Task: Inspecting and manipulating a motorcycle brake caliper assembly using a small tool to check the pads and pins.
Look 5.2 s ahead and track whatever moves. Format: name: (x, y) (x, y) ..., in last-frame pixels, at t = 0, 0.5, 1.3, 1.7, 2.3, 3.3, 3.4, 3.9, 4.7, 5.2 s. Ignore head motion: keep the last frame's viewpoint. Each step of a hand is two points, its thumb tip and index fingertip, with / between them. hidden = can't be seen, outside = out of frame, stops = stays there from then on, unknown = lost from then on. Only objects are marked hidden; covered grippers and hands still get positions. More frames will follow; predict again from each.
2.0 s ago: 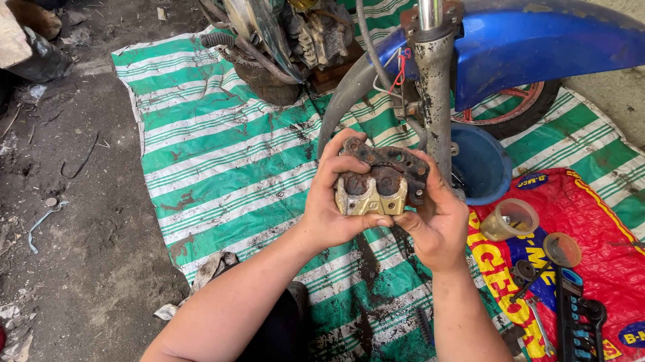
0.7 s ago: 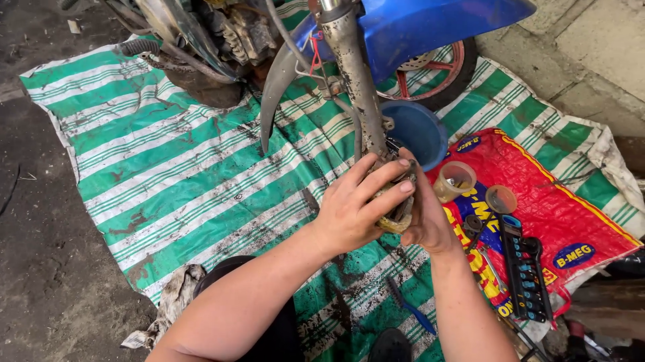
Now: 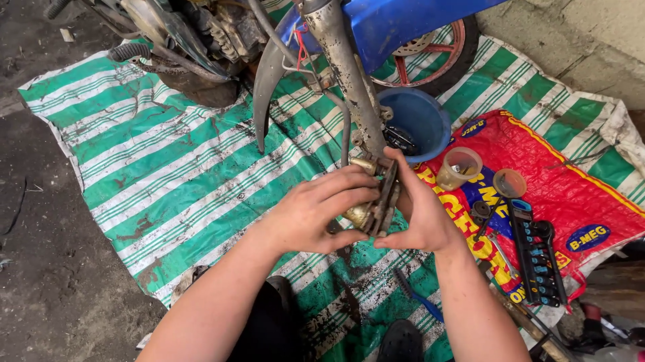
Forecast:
left hand: (371, 237)/(377, 194) (362, 244)/(363, 199) (358, 238)/(371, 184) (362, 239)/(373, 187) (363, 236)/(378, 183) (368, 237)/(375, 180) stops
right hand: (375, 256)/(385, 152) (360, 253)/(372, 158) (355, 251)/(364, 158) (360, 250)/(366, 159) (368, 251)/(371, 157) (367, 254)/(370, 157) (364, 253)/(369, 155) (364, 255)/(371, 158) (368, 261)/(368, 161) (380, 253)/(375, 158)

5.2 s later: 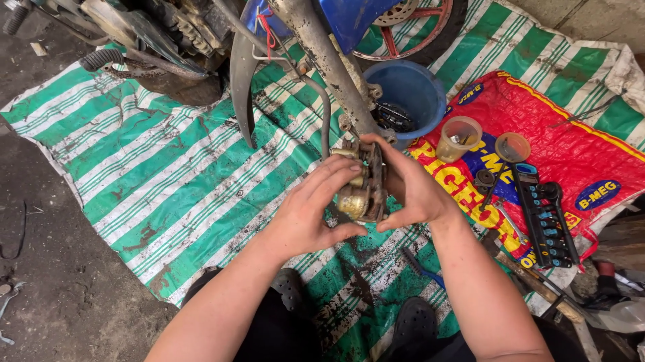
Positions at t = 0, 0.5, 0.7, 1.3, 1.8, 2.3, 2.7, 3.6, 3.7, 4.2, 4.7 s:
gold and black brake caliper assembly: (362, 184) (366, 180) (366, 181) (361, 183) (362, 183) (376, 175) (385, 171) (306, 186) (299, 183) (294, 157) (311, 186)
left hand: (368, 230)/(359, 168) (370, 222)/(360, 161) (371, 222)/(361, 161) (367, 225)/(350, 169) (366, 223)/(350, 171) (376, 215)/(349, 157) (383, 206)/(354, 151) (317, 199)/(281, 160) (314, 190)/(274, 158) (270, 137)/(264, 132) (285, 183)/(280, 173)
right hand: (377, 242)/(361, 143) (376, 240)/(357, 142) (378, 242)/(358, 143) (380, 245)/(360, 137) (385, 238)/(362, 133) (408, 227)/(363, 134) (411, 217)/(370, 141) (312, 230)/(327, 143) (300, 227)/(324, 142) (389, 218)/(387, 172) (403, 253)/(403, 213)

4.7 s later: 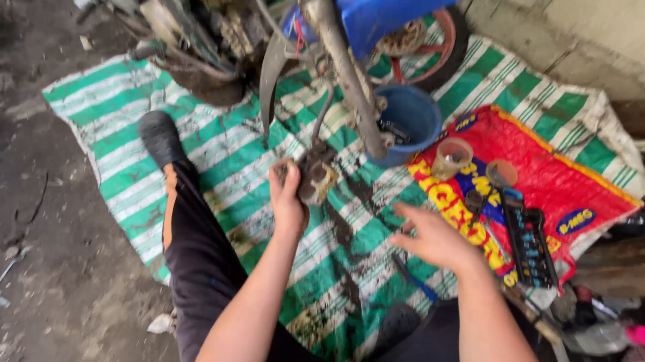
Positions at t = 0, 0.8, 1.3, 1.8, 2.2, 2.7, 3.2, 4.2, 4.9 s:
right hand: (392, 244)/(396, 211) (365, 275)/(363, 243) (363, 271)/(360, 242) stops

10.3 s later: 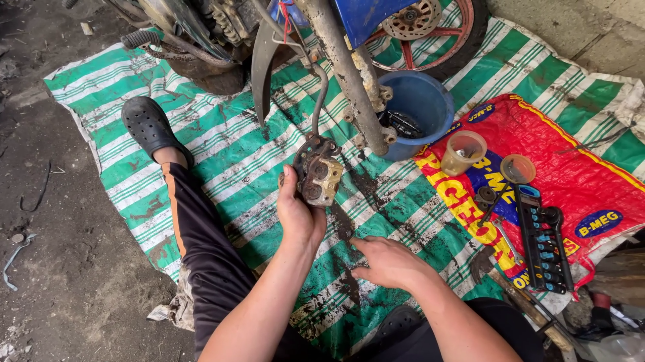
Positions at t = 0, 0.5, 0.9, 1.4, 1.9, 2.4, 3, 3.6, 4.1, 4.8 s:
gold and black brake caliper assembly: (319, 173) (318, 173) (319, 173) (324, 172) (329, 173) (321, 175) (326, 171) (336, 138) stops
left hand: (281, 165)/(292, 166) (281, 166)/(290, 164) (283, 167)/(292, 167) (312, 171)/(301, 167) (330, 181)/(310, 163) (304, 181)/(306, 162) (344, 189)/(314, 163) (336, 207)/(324, 198) (328, 199)/(364, 204) (310, 234)/(315, 247)
right hand: (355, 271)/(355, 239) (355, 270)/(355, 238) (355, 270)/(355, 238) (355, 270)/(354, 237) (355, 264)/(355, 229) (357, 268)/(357, 237) (358, 268)/(358, 238) (359, 267)/(358, 235) (324, 245)/(333, 206) (437, 177)/(441, 176)

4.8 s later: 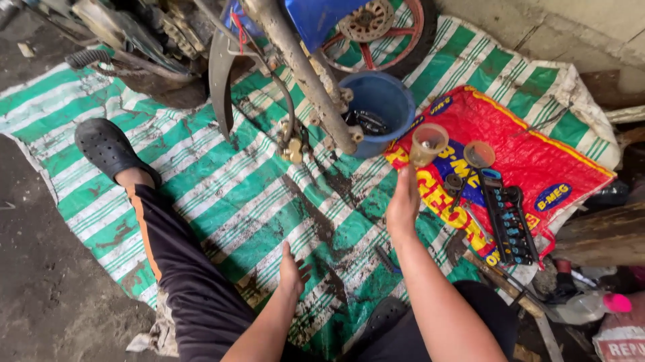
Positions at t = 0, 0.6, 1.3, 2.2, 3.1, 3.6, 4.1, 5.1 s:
small thin dark metal tool: (456, 200) (456, 200) (456, 200) (456, 200) (456, 200) (462, 201) (454, 184) (410, 235)
left hand: (288, 234)/(295, 247) (291, 199)/(305, 211) (329, 199)/(349, 200) (354, 269)/(355, 248) (502, 297)/(501, 294) (504, 286)/(504, 289) (515, 282)/(515, 266) (428, 250)/(400, 209)
right hand: (402, 164)/(407, 162) (342, 182)/(376, 162) (314, 229)/(323, 202) (386, 256)/(388, 201) (471, 203)/(473, 204) (463, 212)/(468, 211) (469, 171)/(467, 164) (443, 258)/(466, 239)

